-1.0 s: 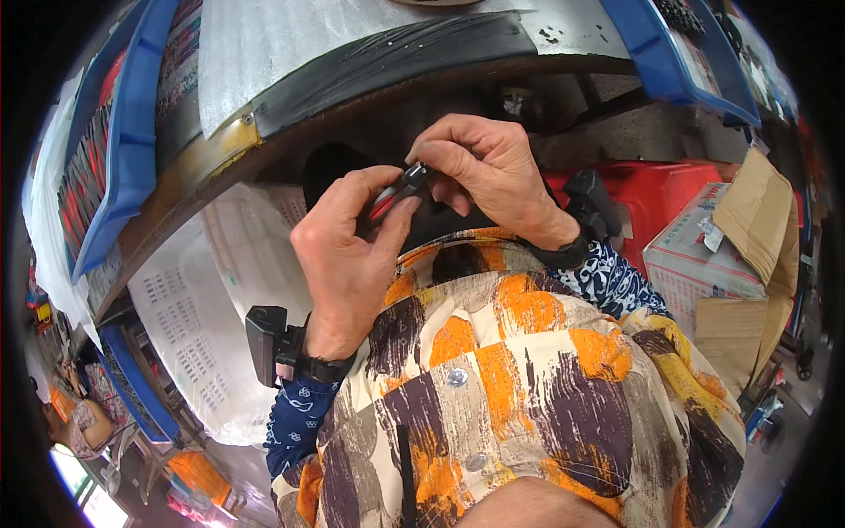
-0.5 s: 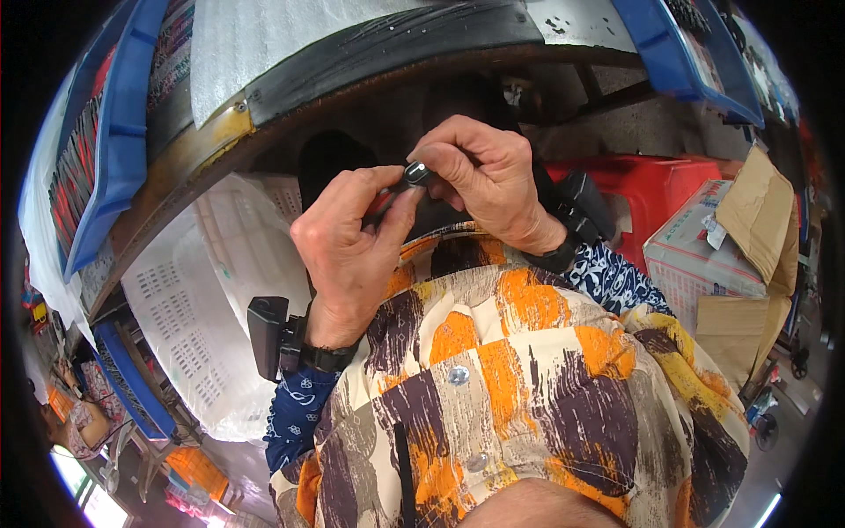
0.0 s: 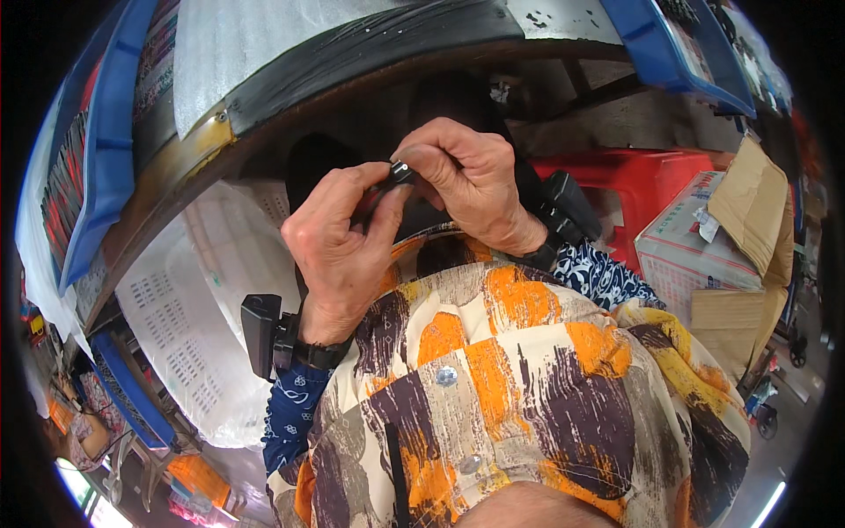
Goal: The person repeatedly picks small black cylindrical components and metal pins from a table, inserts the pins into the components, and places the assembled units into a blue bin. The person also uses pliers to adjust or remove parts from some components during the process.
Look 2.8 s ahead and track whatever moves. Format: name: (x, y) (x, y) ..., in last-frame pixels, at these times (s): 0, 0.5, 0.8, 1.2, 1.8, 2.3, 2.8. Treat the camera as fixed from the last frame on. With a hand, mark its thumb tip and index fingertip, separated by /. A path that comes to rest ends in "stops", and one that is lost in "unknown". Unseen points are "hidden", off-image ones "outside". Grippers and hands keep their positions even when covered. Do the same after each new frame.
black and red pen-shaped tool: (379, 193) (369, 188) (370, 190) (371, 180) (376, 175) (355, 146) (157, 28)
left hand: (397, 189)/(386, 170) (375, 195)/(368, 166) (378, 193)/(371, 168) (376, 188)/(368, 163) (378, 182)/(369, 158) (355, 159)/(346, 129) (150, 43)/(147, 26)
right hand: (402, 157)/(397, 161) (394, 155)/(383, 165) (386, 159)/(384, 166) (384, 154)/(380, 161) (381, 153)/(378, 154) (361, 116)/(360, 119) (428, 17)/(423, 7)

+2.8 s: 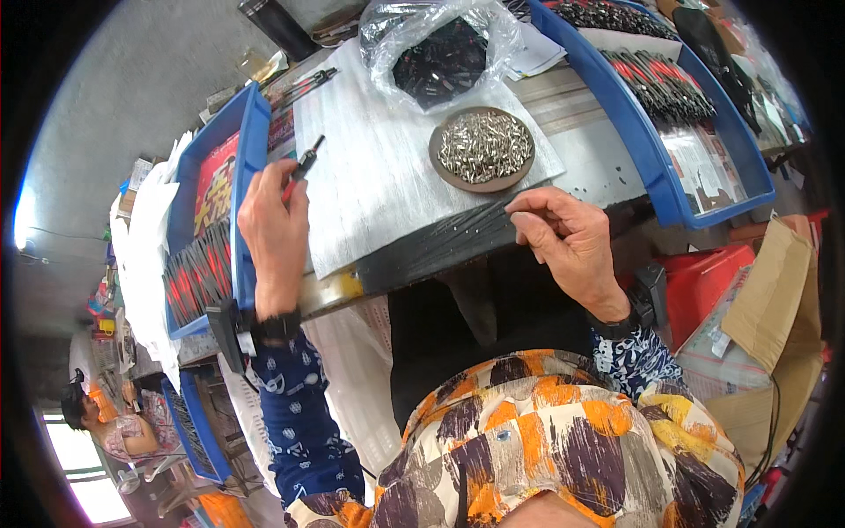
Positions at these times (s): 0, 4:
black and red pen-shaped tool: (301, 169) (308, 194)
right hand: (517, 222)/(513, 210) outside/(637, 490)

